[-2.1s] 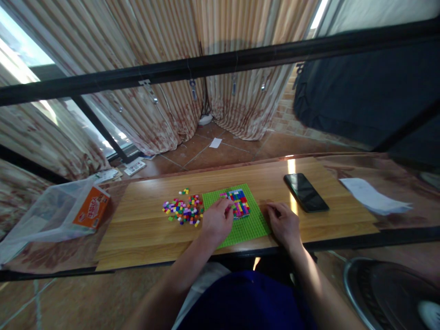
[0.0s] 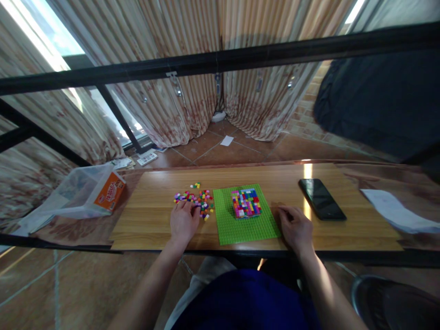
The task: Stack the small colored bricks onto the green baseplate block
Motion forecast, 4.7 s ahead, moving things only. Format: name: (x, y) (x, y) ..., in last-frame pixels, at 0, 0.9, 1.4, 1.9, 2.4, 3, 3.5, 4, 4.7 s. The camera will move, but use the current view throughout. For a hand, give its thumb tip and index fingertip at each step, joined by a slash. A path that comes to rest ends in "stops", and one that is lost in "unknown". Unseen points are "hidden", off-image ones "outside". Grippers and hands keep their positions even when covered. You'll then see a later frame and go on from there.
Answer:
small magenta brick: hidden hidden hidden hidden hidden hidden (217, 200) (240, 203) hidden
left hand: (197, 207)/(196, 208) (206, 210)/(210, 209) (184, 202)/(188, 196) (194, 196)/(196, 198) (196, 197)/(200, 195) (196, 197)/(199, 200) (221, 201)/(223, 204) (241, 205)/(244, 206) (255, 201)/(256, 205)

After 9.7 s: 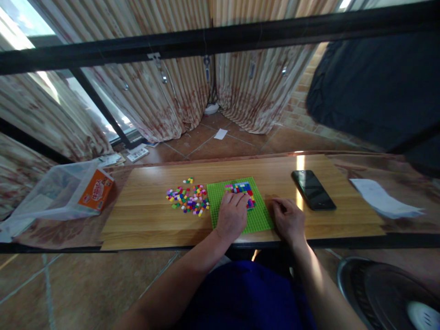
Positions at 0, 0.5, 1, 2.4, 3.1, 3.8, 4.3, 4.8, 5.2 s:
left hand: (247, 204)/(251, 197) (247, 204)/(250, 197) (247, 203)/(250, 196) (216, 215)/(221, 207) (188, 209)/(190, 202) (190, 204)/(187, 203) (184, 205)/(188, 203) (192, 206)/(190, 204) (190, 207)/(189, 206)

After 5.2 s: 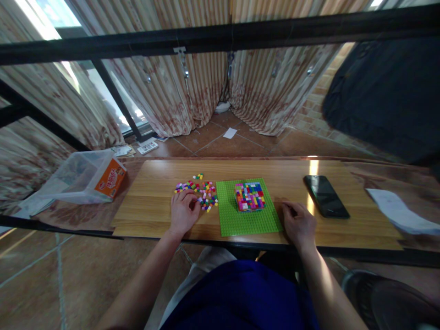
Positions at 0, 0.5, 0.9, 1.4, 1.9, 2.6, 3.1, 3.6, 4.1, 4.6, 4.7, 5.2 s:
small light purple brick: hidden (197, 196) (197, 196) (195, 195) hidden hidden (204, 193) (239, 216) (247, 227) (258, 227) (259, 229) (270, 215)
small dark purple brick: hidden hidden hidden hidden hidden hidden hidden (234, 216) (244, 227) (224, 210) (210, 200) hidden
left hand: (198, 202)/(198, 201) (196, 199)/(197, 197) (193, 199)/(197, 196) (192, 199)/(195, 196) (195, 200)/(197, 197) (196, 201)/(198, 197) (206, 194)/(206, 190) (234, 218)/(237, 206) (246, 230)/(248, 224) (223, 211)/(227, 209) (209, 202)/(214, 201) (198, 198)/(203, 193)
right hand: (284, 205)/(282, 205) (284, 205)/(281, 205) (284, 205)/(282, 204) (284, 205)/(281, 204) (284, 205)/(281, 204) (284, 205)/(281, 204) (284, 204)/(281, 204) (261, 218)/(257, 212) (250, 225)/(244, 227) (261, 222)/(255, 226) (263, 224)/(257, 227) (273, 213)/(271, 210)

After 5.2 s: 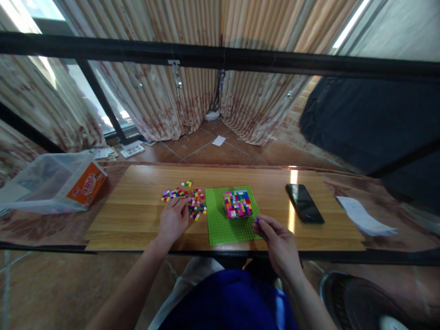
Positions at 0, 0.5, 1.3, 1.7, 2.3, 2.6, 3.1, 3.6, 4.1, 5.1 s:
small light purple brick: (256, 223) (247, 204) (240, 201) hidden hidden hidden hidden hidden hidden hidden
small green brick: hidden hidden hidden hidden hidden (179, 198) (188, 198) (212, 204) (224, 212) hidden
left hand: (187, 206)/(191, 201) (179, 211)/(182, 207) (180, 210)/(183, 207) (180, 211)/(184, 208) (174, 204)/(177, 199) (178, 202)/(180, 197) (189, 202)/(191, 201) (209, 211)/(213, 208) (221, 217)/(223, 217) (244, 204)/(241, 207)
right hand: (260, 221)/(257, 218) (247, 206)/(246, 204) (240, 201)/(241, 196) (239, 202)/(240, 196) (262, 211)/(259, 209) (261, 212)/(257, 210) stops

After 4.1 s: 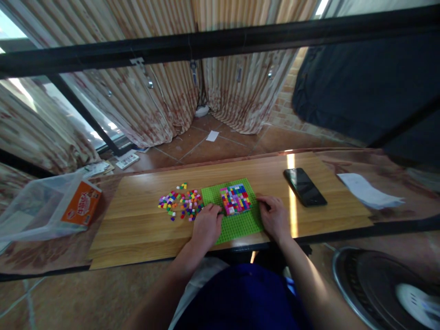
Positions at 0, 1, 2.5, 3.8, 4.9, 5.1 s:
small pink brick: hidden hidden (165, 200) (177, 197) (181, 203) (180, 201)
left hand: (220, 215)/(223, 215) (241, 198)/(239, 202) (165, 204)/(170, 199) (176, 203)/(180, 202) (185, 202)/(187, 203) (183, 202)/(186, 202)

